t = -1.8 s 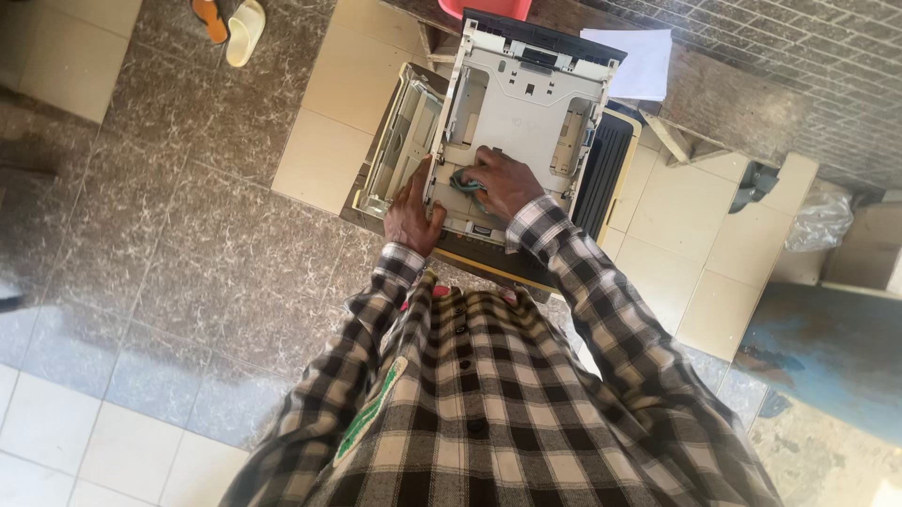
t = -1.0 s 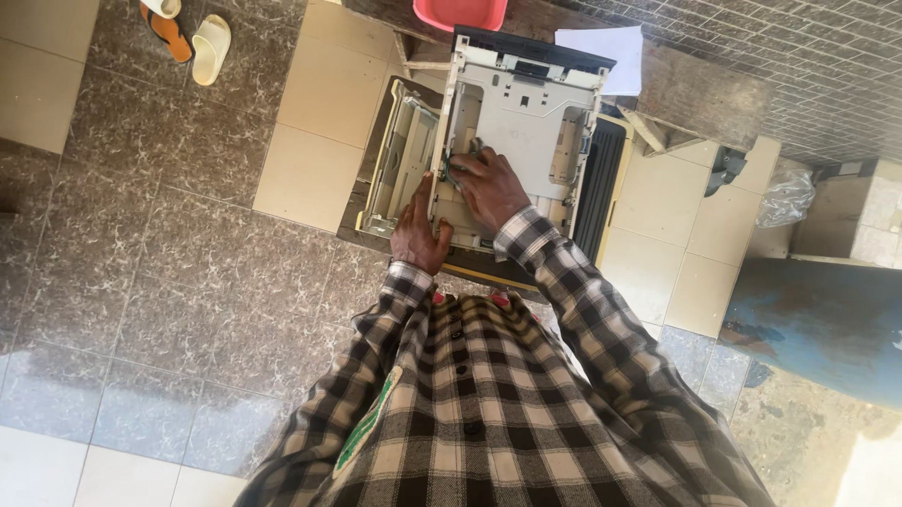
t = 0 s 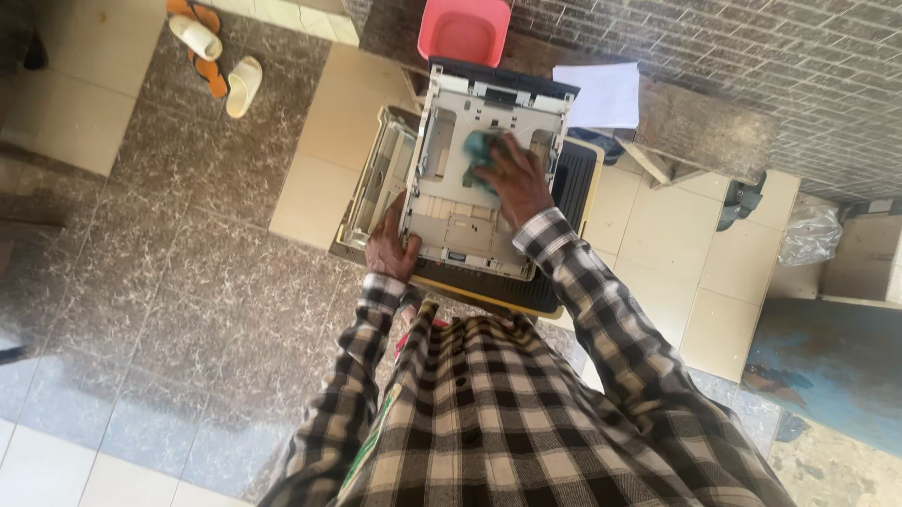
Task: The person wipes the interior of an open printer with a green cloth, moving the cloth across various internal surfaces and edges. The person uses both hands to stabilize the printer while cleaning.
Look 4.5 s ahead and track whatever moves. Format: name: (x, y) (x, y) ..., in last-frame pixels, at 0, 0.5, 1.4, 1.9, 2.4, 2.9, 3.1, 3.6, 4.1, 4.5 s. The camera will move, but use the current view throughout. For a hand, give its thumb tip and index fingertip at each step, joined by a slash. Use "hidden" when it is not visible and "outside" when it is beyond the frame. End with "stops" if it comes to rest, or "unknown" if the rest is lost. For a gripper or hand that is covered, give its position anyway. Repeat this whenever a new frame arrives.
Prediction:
green cloth: (481, 155) (463, 132) (472, 147) (478, 107) (505, 108) (497, 110) (504, 111) (475, 115) (445, 161) (444, 123)
right hand: (504, 194)/(479, 176) (474, 177)/(450, 148) (464, 185)/(456, 156) (484, 144)/(478, 117) (489, 150)/(500, 123) (498, 144)/(506, 109) (495, 145)/(519, 115) (477, 148)/(465, 123) (458, 192)/(448, 157) (457, 158)/(450, 135)

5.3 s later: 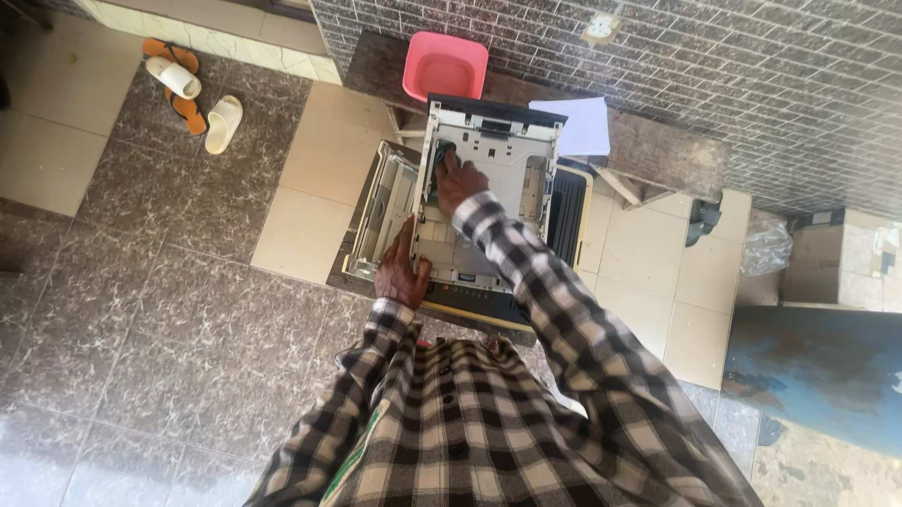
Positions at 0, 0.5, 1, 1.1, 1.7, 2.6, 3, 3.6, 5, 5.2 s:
green cloth: (443, 158) (445, 160) (446, 188) (441, 154) (431, 178) (448, 235) (516, 247) (466, 248) (463, 272) (460, 272)
grey printer paper tray: (485, 193) (488, 193) (489, 189) (489, 191) (489, 192) (490, 184) (494, 191) (486, 177) (493, 177) (497, 174)
left hand: (420, 251)/(408, 216) (420, 255)/(408, 214) (422, 254)/(410, 212) (425, 256)/(412, 212) (426, 254)/(411, 217) (419, 242)/(406, 211) (423, 256)/(415, 210) (418, 248)/(405, 208) (440, 227)/(419, 189) (444, 229)/(423, 191)
right hand: (449, 192)/(444, 170) (454, 188)/(436, 162) (466, 200)/(450, 164) (462, 167)/(450, 129) (443, 209)/(421, 194) (447, 240)/(448, 213) (511, 262)/(518, 240) (476, 263)/(461, 248) (462, 280)/(459, 262) (455, 279)/(458, 264)

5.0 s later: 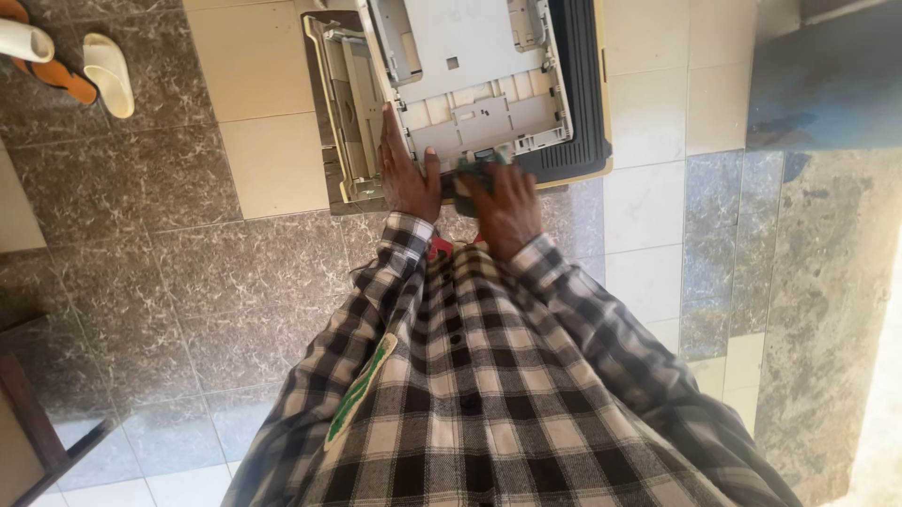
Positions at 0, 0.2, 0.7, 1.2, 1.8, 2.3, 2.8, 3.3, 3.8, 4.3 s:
green cloth: (474, 183) (470, 186) (560, 189) (567, 194) (578, 87) (600, 170) (584, 23) (589, 140) (593, 112) (481, 59)
grey printer paper tray: (469, 49) (474, 43) (482, 58) (486, 60) (497, 57) (488, 65) (481, 61) (472, 55) (482, 42) (476, 44)
left hand: (428, 143)/(383, 105) (434, 143)/(390, 107) (437, 164)/(399, 118) (441, 164)/(409, 126) (452, 165)/(420, 123) (435, 172)/(405, 127) (433, 178)/(395, 134) (420, 165)/(387, 124) (447, 154)/(400, 112) (427, 161)/(386, 118)
right hand: (476, 192)/(465, 174) (469, 196)/(465, 178) (572, 175)/(569, 162) (576, 181)/(576, 163) (573, 84)/(593, 47) (596, 166)/(593, 141) (579, 25)/outside (584, 142)/(585, 128) (611, 64)/(600, 60) (486, 112)/(476, 77)

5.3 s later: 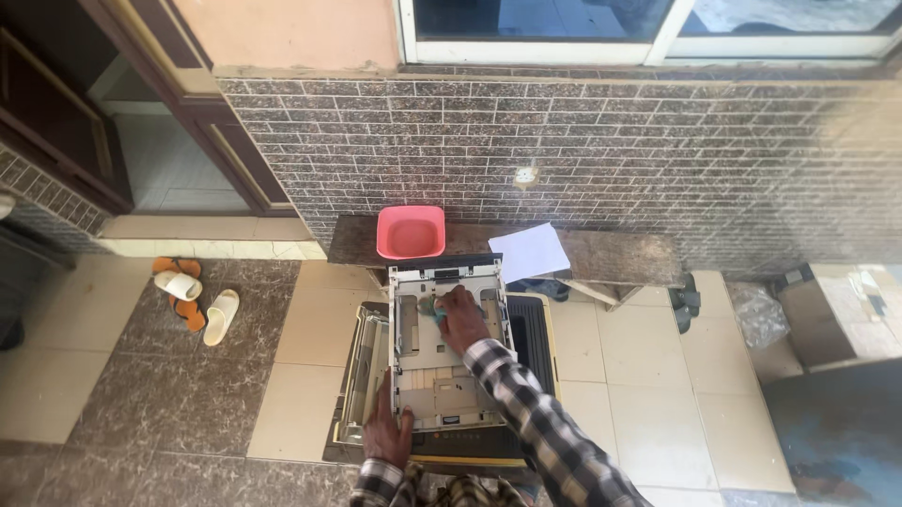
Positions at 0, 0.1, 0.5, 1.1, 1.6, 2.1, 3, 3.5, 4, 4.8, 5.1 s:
green cloth: (438, 308) (438, 308) (449, 334) (460, 333) (445, 340) (437, 325) (457, 305) (462, 308) (471, 323) (468, 297) (468, 294)
left hand: (406, 410)/(385, 370) (409, 409)/(389, 369) (417, 406)/(395, 367) (417, 408)/(393, 362) (398, 408)/(378, 369) (397, 410)/(376, 373) (400, 409)/(380, 367) (414, 387)/(388, 352) (439, 360)/(426, 302) stops
right hand: (446, 326)/(441, 312) (443, 323)/(439, 307) (462, 344)/(458, 332) (464, 336)/(460, 318) (451, 348)/(448, 335) (451, 341)/(442, 328) (450, 326)/(447, 310) (449, 330)/(447, 320) (455, 352)/(452, 337) (461, 331)/(438, 307) (459, 320)/(445, 297)

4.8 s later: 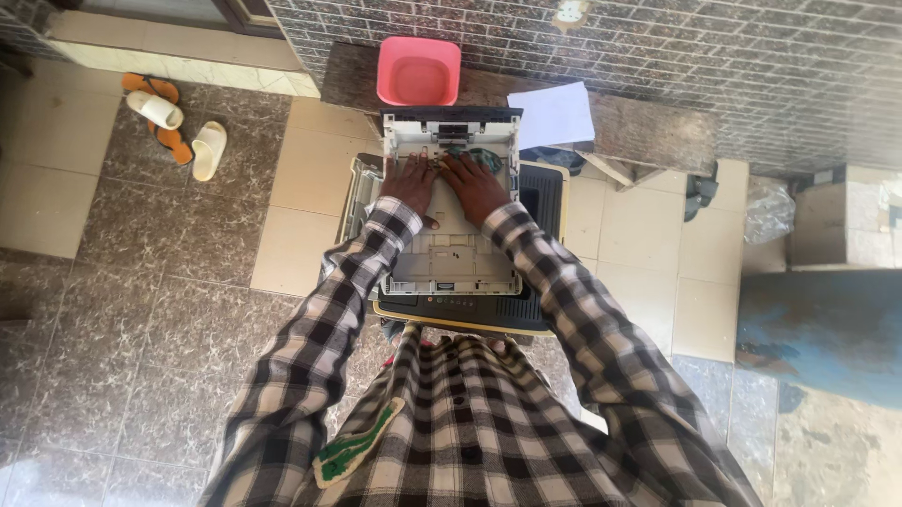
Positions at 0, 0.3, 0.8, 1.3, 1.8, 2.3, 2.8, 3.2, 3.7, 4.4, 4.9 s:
green cloth: (476, 161) (477, 157) (473, 170) (475, 222) (456, 199) (464, 186) (491, 172) (481, 181) (463, 176) (446, 188) (460, 214)
left hand: (435, 230)/(430, 166) (436, 229)/(428, 167) (437, 228)/(430, 166) (436, 223)/(431, 160) (435, 225)/(432, 160) (436, 226)/(432, 162) (435, 227)/(432, 164) (434, 225)/(428, 163) (428, 213)/(427, 159) (434, 213)/(426, 166) (442, 209)/(435, 176)
right hand: (464, 197)/(442, 167) (464, 185)/(451, 156) (467, 202)/(455, 174) (461, 246)/(461, 228) (478, 206)/(464, 185) (477, 169)/(475, 162) (481, 194)/(474, 179) (471, 211)/(463, 193) (468, 203)/(452, 174) (461, 207)/(443, 199) (474, 231)/(467, 227)

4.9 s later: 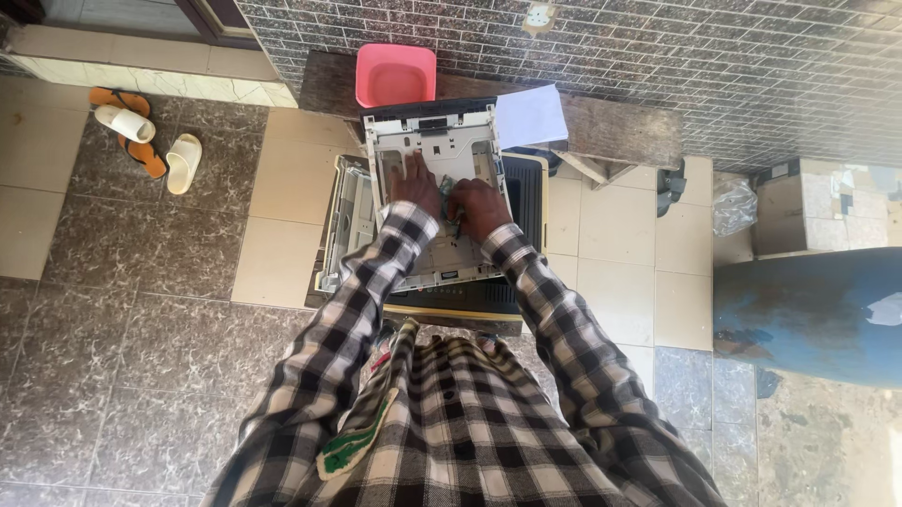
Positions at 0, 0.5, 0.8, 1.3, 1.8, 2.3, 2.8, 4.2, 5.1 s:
green cloth: (450, 203) (451, 206) (416, 183) (418, 191) (428, 193) (466, 181) (455, 178) (542, 284) (496, 246)
grey printer paper tray: (440, 194) (451, 189) (446, 190) (452, 191) (463, 178) (462, 181) (459, 176) (477, 191) (461, 187)
left hand: (432, 201)/(424, 170) (419, 148)/(431, 136) (433, 150)/(431, 145) (448, 153)/(442, 137) (448, 158)/(445, 135) (444, 161)/(438, 143) (438, 180)/(430, 165) (414, 239)/(404, 201) (401, 241)/(391, 189)
right hand: (463, 220)/(457, 215) (463, 224)/(447, 204) (430, 196)/(415, 184) (424, 230)/(412, 214) (435, 209)/(427, 193) (474, 204)/(457, 188) (458, 206)/(439, 200) (533, 257)/(542, 262) (491, 252)/(485, 253)

